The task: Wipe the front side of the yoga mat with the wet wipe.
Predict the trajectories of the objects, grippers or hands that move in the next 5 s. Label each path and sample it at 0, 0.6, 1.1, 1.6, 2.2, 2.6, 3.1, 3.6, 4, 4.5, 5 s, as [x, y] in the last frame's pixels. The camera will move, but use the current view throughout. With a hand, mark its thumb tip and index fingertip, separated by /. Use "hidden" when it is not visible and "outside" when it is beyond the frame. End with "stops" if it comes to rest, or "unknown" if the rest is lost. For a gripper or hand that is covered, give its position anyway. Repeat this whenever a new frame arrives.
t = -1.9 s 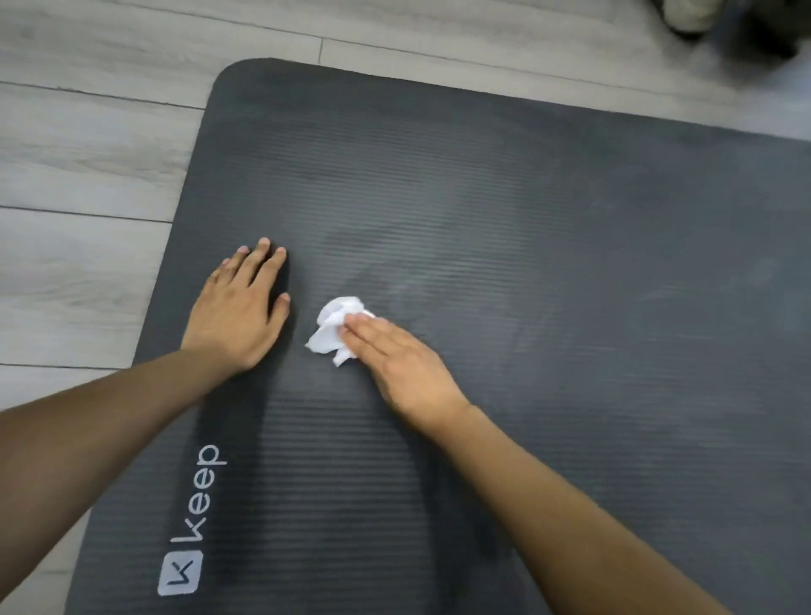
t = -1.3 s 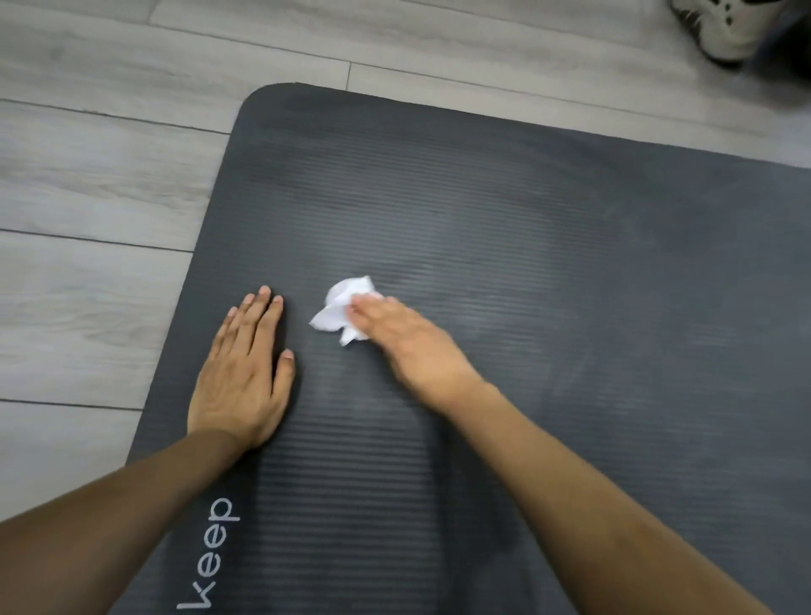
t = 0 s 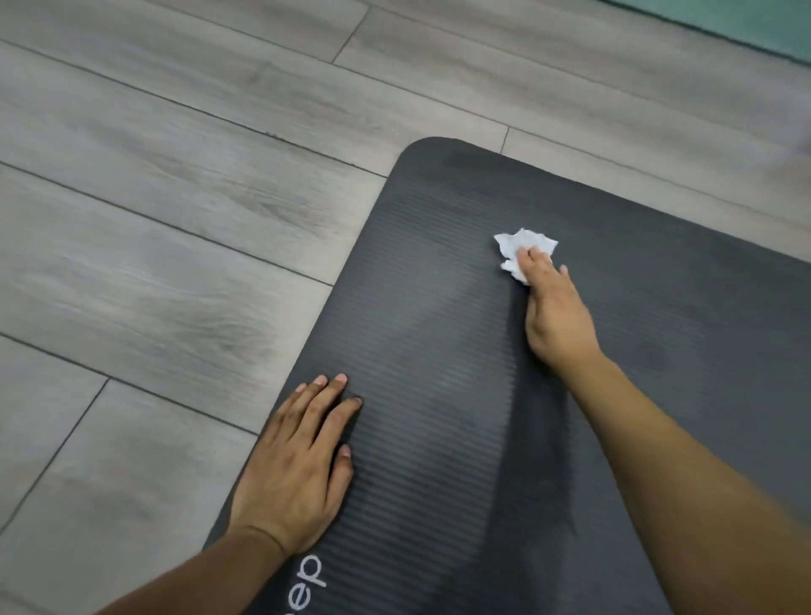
white wet wipe: [525, 251] [382, 291] [404, 218] [427, 221] [424, 417] [592, 510] [750, 511] [548, 512] [553, 522] [663, 584] [508, 579]
left hand: [345, 445]/[353, 399] [344, 444]/[351, 399] [342, 443]/[351, 397] [342, 440]/[350, 397] [338, 437]/[349, 396] [355, 451]/[355, 393] [455, 584]/[451, 472] [459, 569]/[452, 471] [456, 569]/[451, 475] [452, 578]/[449, 479] [403, 581]/[411, 487]
right hand: [546, 292]/[527, 249] [406, 315]/[384, 295] [398, 256]/[381, 246] [444, 268]/[430, 228] [451, 480]/[434, 425] [586, 587]/[589, 522] [697, 558]/[707, 506] [574, 580]/[558, 521] [571, 542]/[580, 498] outside/[673, 601] outside/[526, 577]

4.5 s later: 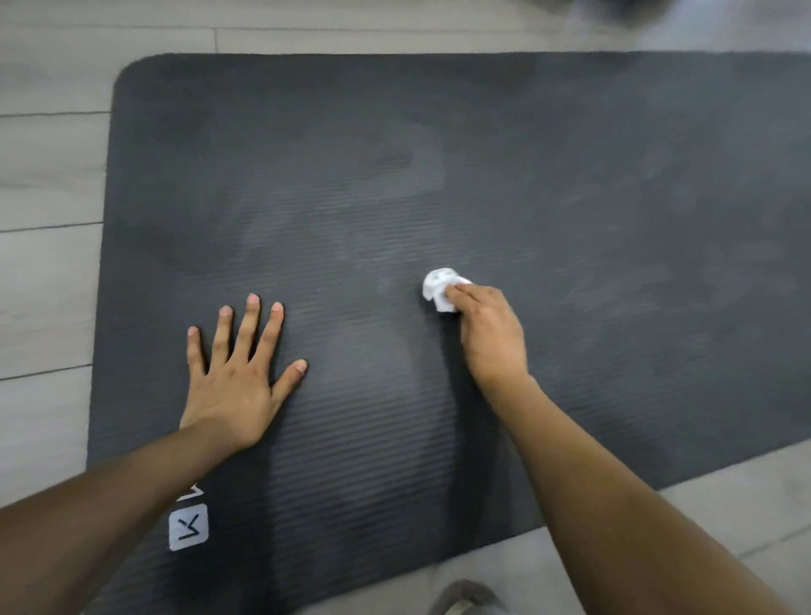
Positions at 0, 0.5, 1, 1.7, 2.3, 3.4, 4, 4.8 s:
white wet wipe: [444, 288] [343, 342] [215, 372] [241, 275] [190, 230] [143, 373] [360, 352] [148, 468]
left hand: [297, 359]/[271, 304] [261, 380]/[248, 327] [198, 466]/[181, 410] [206, 464]/[176, 405] [206, 465]/[178, 406] [176, 556]/[163, 505] [169, 562]/[161, 504] [168, 605]/[169, 567]
right hand: [474, 307]/[455, 295] [376, 352]/[357, 334] [244, 383]/[227, 368] [263, 284]/[252, 274] [222, 242]/[204, 235] [167, 408]/[147, 390] [349, 386]/[334, 364] [209, 489]/[187, 462]

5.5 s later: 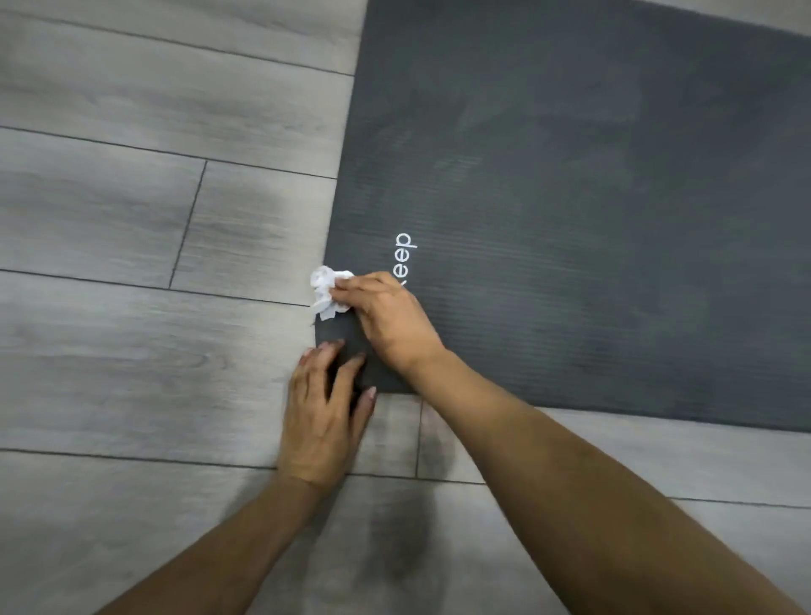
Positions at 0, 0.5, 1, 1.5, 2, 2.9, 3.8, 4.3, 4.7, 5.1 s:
white wet wipe: [328, 290] [327, 308] [365, 364] [342, 334] [398, 308] [667, 373] [557, 294] [525, 294] [546, 220] [415, 222]
left hand: [360, 384]/[350, 354] [337, 396]/[337, 361] [331, 397]/[334, 357] [344, 391]/[355, 362] [350, 386]/[356, 365] [436, 367]/[443, 328] [482, 340]/[489, 295] [479, 339]/[482, 295] [398, 264]/[392, 223] [372, 231]/[364, 193]
right hand: [352, 308]/[330, 296] [356, 332]/[337, 319] [394, 389]/[377, 371] [379, 362]/[365, 341] [426, 334]/[409, 317] [656, 402]/[646, 380] [582, 318]/[564, 297] [536, 327]/[524, 305] [547, 256]/[538, 233] [444, 226]/[429, 209]

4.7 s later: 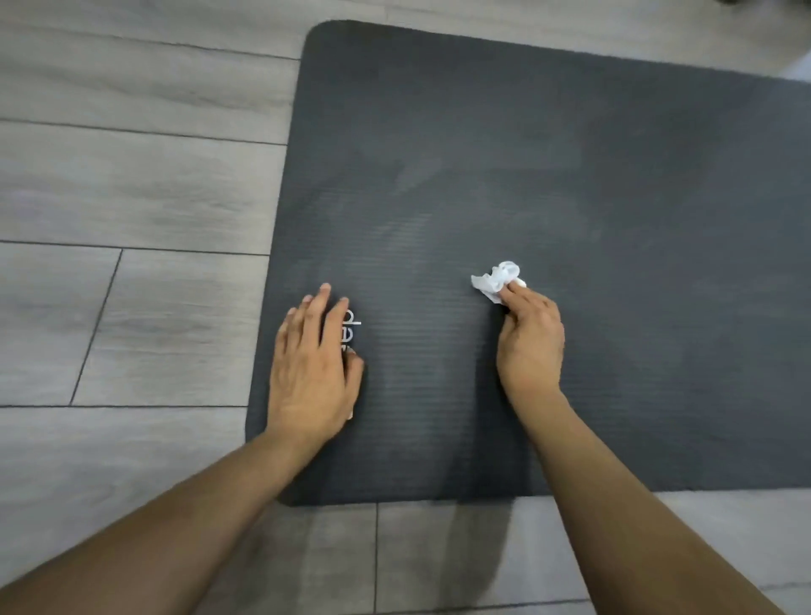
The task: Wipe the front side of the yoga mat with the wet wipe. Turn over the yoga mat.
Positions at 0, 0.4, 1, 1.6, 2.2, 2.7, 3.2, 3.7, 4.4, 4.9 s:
dark gray yoga mat: [558, 260] [558, 260] [558, 260] [558, 260] [558, 260] [558, 260] [558, 260] [558, 260] [748, 241] outside
white wet wipe: [499, 280] [357, 296] [332, 214] [376, 365] [377, 404] [381, 419] [436, 436] [525, 458] outside hidden
left hand: [340, 346]/[331, 300] [310, 312]/[299, 269] [310, 313]/[302, 268] [313, 322]/[313, 299] [383, 399]/[364, 400] [369, 418]/[368, 398] [288, 412]/[244, 398] [263, 382]/[248, 375] [430, 108]/[423, 101] outside
right hand: [505, 319]/[493, 294] [389, 299]/[372, 281] [357, 234]/[340, 219] [400, 407]/[376, 378] [384, 415]/[393, 400] [397, 415]/[386, 404] [460, 430]/[444, 417] [266, 543]/[315, 446] [741, 370]/outside outside

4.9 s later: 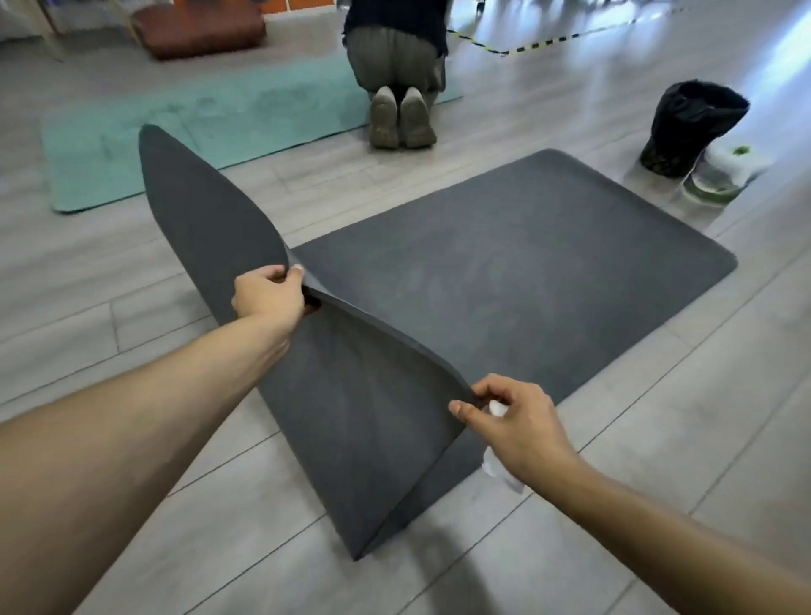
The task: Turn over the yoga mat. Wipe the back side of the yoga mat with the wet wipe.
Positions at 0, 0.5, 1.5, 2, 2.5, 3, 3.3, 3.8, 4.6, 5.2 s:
dark gray yoga mat: [431, 311] [490, 276] [579, 280] [528, 234] [509, 262] [482, 222] stops
white wet wipe: [501, 457] [678, 309] [810, 198] [755, 249] [731, 261] [711, 245] [625, 234] [537, 228] [507, 233] [389, 199]
left hand: [296, 267]/[298, 272] [481, 171]/[494, 175] [681, 114]/[673, 121] [680, 169]/[670, 172] [638, 234]/[628, 233] [623, 237]/[613, 229] [576, 246]/[564, 239] [495, 265]/[474, 255] [430, 230]/[411, 216] [429, 235]/[408, 222]
right hand: [452, 403]/[469, 412] [655, 261]/[663, 264] [792, 176]/[794, 177] [749, 227]/[749, 231] [737, 243]/[735, 247] [712, 232]/[724, 224] [622, 231]/[615, 224] [534, 221]/[529, 222] [511, 232]/[501, 233] [396, 196]/[389, 194]

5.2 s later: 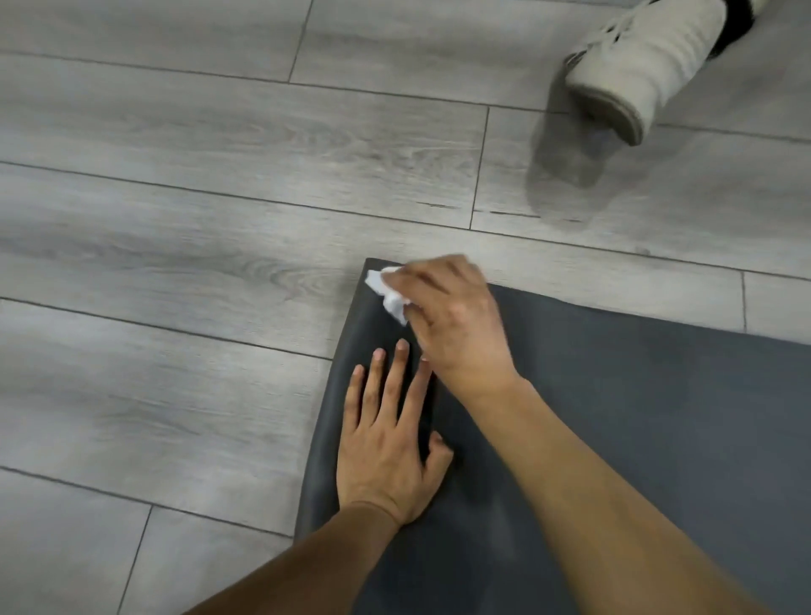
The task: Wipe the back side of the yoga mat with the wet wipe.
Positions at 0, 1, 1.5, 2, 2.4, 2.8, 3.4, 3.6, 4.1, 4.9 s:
white wet wipe: [388, 290] [546, 311] [401, 324] [444, 359] [501, 366] [348, 336] [319, 364] [469, 392] [567, 440] [557, 462]
left hand: [431, 436]/[419, 360] [428, 431]/[417, 366] [380, 491]/[371, 427] [379, 490]/[373, 425] [379, 490]/[370, 424] [378, 486]/[369, 424] [379, 491]/[367, 429] [379, 495]/[371, 429] [354, 569]/[350, 498] [349, 564]/[345, 501]
right hand: [418, 294]/[403, 273] [555, 336]/[545, 308] [409, 341]/[399, 315] [491, 387]/[475, 375] [496, 381]/[511, 369] [359, 357]/[354, 345] [333, 385]/[334, 374] [482, 413]/[477, 399] [581, 478]/[568, 463] [539, 485]/[527, 466]

